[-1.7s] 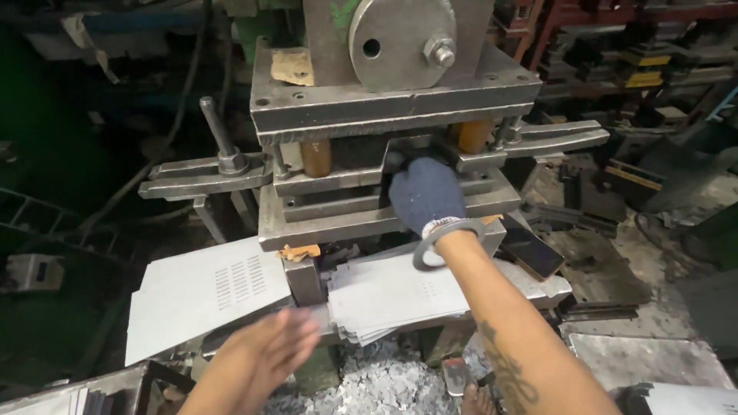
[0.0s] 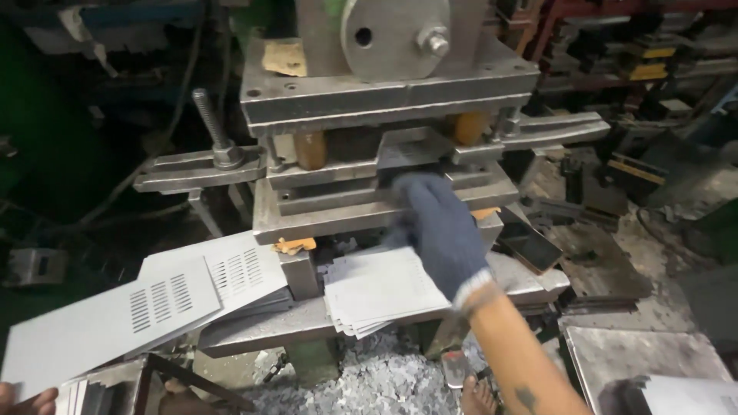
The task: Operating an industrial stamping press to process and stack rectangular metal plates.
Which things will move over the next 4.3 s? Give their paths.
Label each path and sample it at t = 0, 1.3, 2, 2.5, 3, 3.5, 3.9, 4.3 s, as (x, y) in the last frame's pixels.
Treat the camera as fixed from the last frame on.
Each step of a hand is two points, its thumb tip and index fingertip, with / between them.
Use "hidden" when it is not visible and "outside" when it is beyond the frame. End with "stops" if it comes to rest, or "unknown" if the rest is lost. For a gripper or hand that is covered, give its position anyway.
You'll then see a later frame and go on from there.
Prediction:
slotted metal plate: (409, 152) (386, 288) (386, 288) (386, 288) (386, 288) hidden hidden hidden
slotted metal plate: hidden (399, 161) (396, 153) (383, 167) (383, 176) (376, 304) (361, 310) (361, 310)
slotted metal plate: (225, 271) (225, 271) (225, 271) (181, 292) (197, 292) (148, 302) (380, 252) (407, 192)
right hand: (409, 193)/(397, 192) (401, 173)/(401, 179) (397, 171)/(400, 183) (390, 181)/(386, 191) (393, 201)/(400, 197) (438, 330)/(422, 331) (424, 304)/(414, 311) (402, 203)/(407, 210)

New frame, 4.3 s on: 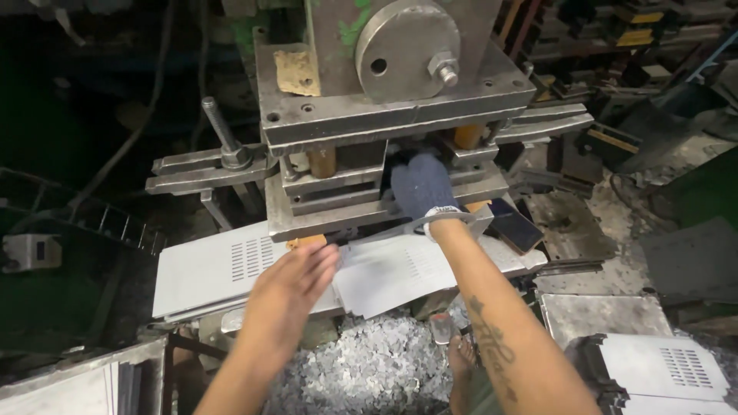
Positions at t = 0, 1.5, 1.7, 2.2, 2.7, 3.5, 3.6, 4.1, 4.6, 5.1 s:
slotted metal plate: (406, 157) (402, 154) (394, 217) (399, 271) (387, 280) (387, 280) (387, 280) (387, 280) (387, 280) hidden
slotted metal plate: (219, 269) (218, 264) (194, 283) (250, 276) (411, 158) (396, 156) (397, 156) (399, 166) (404, 218) (402, 269)
slotted metal plate: hidden hidden hidden hidden (216, 271) (216, 271) (216, 271) (215, 269) (182, 286) (126, 302)
left hand: (300, 247)/(320, 243) (153, 289)/(156, 294) (123, 316)/(125, 316) (166, 313)/(174, 298) (297, 226)/(320, 229) (164, 286)/(155, 292) (162, 287)/(156, 293) (144, 288)/(149, 294) (114, 312)/(120, 326) (46, 338)/(47, 341)
right hand: (400, 168)/(406, 175) (410, 185)/(413, 183) (425, 237)/(416, 241) (429, 285)/(419, 291) (392, 180)/(393, 180) (394, 174)/(395, 187) (394, 173)/(397, 183) (405, 168)/(399, 172) (427, 253)/(418, 245) (434, 275)/(422, 273)

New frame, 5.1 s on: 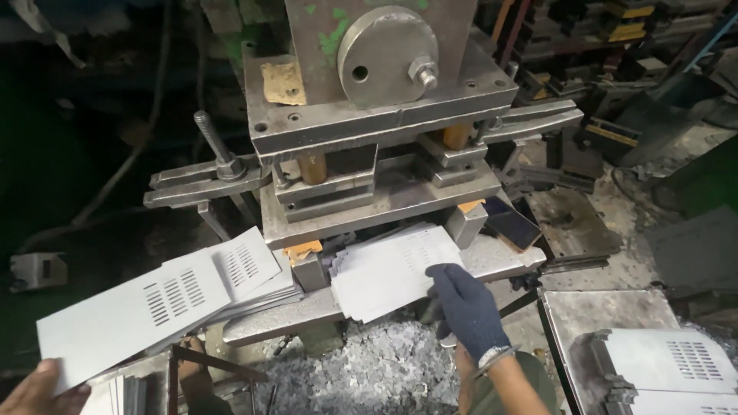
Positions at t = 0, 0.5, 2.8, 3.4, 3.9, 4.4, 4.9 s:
slotted metal plate: (136, 316) (374, 229) (398, 161) (393, 163) (392, 162) (399, 262) (376, 282)
slotted metal plate: (242, 263) (242, 263) (205, 290) (204, 287) (180, 312) (217, 290) (393, 185)
left hand: (61, 354)/(61, 357) (287, 248)/(307, 248) (148, 337)/(166, 329) (161, 337)/(166, 344) (99, 360)/(113, 359) (146, 336)/(161, 328) (312, 216)/(335, 218)
right hand: (436, 277)/(424, 276) (384, 287)/(378, 275) (393, 174)/(400, 183) (394, 173)/(400, 178) (391, 179)/(401, 179) (432, 279)/(416, 283) (389, 216)/(384, 220)

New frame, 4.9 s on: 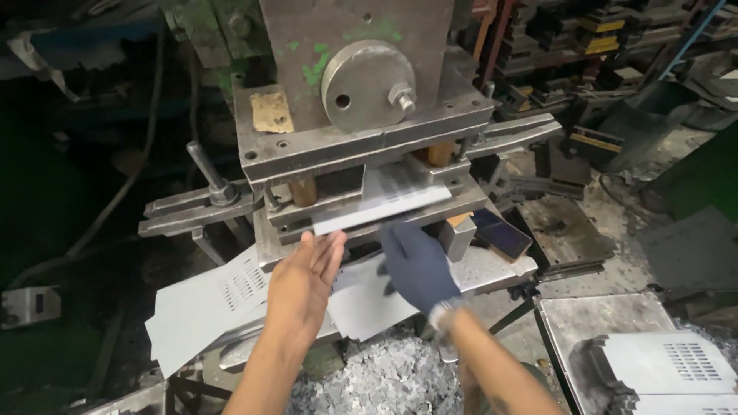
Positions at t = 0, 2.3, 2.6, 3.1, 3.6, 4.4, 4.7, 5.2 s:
slotted metal plate: (381, 204) (406, 268) (390, 290) (390, 290) (390, 290) (390, 290) (390, 290) hidden
slotted metal plate: (210, 309) hidden (351, 247) (385, 176) (388, 173) (379, 185) (384, 172) (394, 284)
slotted metal plate: hidden hidden (214, 302) (214, 302) (214, 302) (202, 303) (197, 300) (250, 273)
right hand: (379, 234)/(376, 238) (430, 290)/(412, 296) (408, 294)/(401, 301) (377, 186)/(383, 195) (382, 188)/(389, 198) (383, 183)/(384, 190) (388, 194)/(384, 199) (418, 297)/(405, 305)

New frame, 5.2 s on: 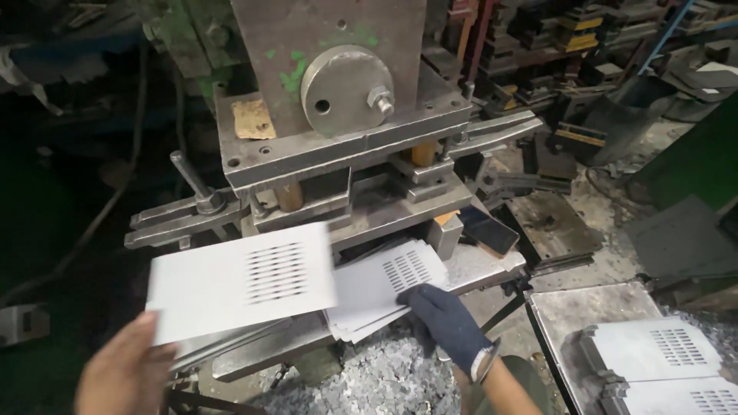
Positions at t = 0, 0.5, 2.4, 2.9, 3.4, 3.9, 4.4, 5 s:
slotted metal plate: (242, 280) (383, 218) (376, 172) (375, 180) (377, 178) (377, 172) (377, 172) (376, 181)
slotted metal plate: hidden (228, 300) (228, 300) (228, 300) (228, 300) (228, 300) (210, 299) (190, 323)
left hand: (145, 311)/(156, 319) (305, 239)/(321, 243) unknown
right hand: (413, 298)/(400, 306) (384, 253)/(376, 258) (380, 185)/(386, 193) (379, 192)/(386, 196) (379, 188)/(384, 194) (378, 187)/(383, 192) (380, 192)/(382, 191) (390, 190)/(390, 187)

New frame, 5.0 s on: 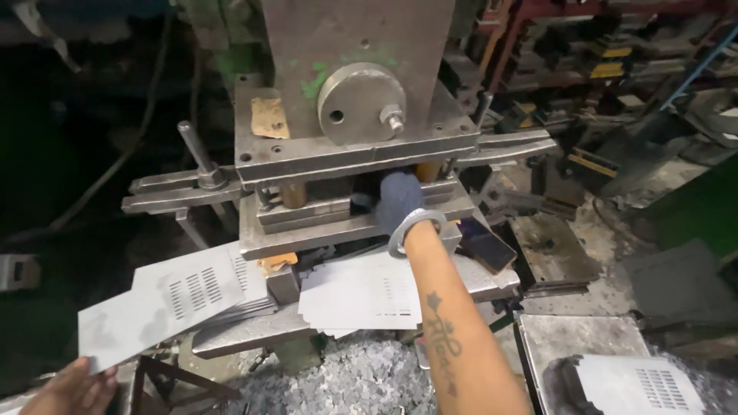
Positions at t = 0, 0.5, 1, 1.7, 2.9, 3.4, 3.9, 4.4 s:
slotted metal plate: (369, 187) (368, 280) (352, 303) (352, 303) (352, 303) hidden hidden hidden
slotted metal plate: (161, 308) (166, 308) (356, 232) (377, 182) (373, 189) (367, 284) (362, 305) (359, 307)
slotted metal plate: hidden hidden (193, 299) (193, 299) (193, 299) (184, 312) (173, 326) (184, 330)
left hand: (82, 356)/(91, 360) (75, 361)/(90, 363) (291, 251)/(306, 253) (193, 272)/(211, 273) (132, 308)/(127, 320) (130, 319)/(131, 333) (103, 331)/(104, 341) (98, 352)/(102, 367)
right hand: (384, 197)/(385, 194) (412, 302)/(394, 306) (369, 274)/(363, 272) (386, 187)/(389, 196) (373, 203)/(389, 203) (410, 302)/(392, 305) (405, 310)/(393, 320) (404, 321)/(391, 328)

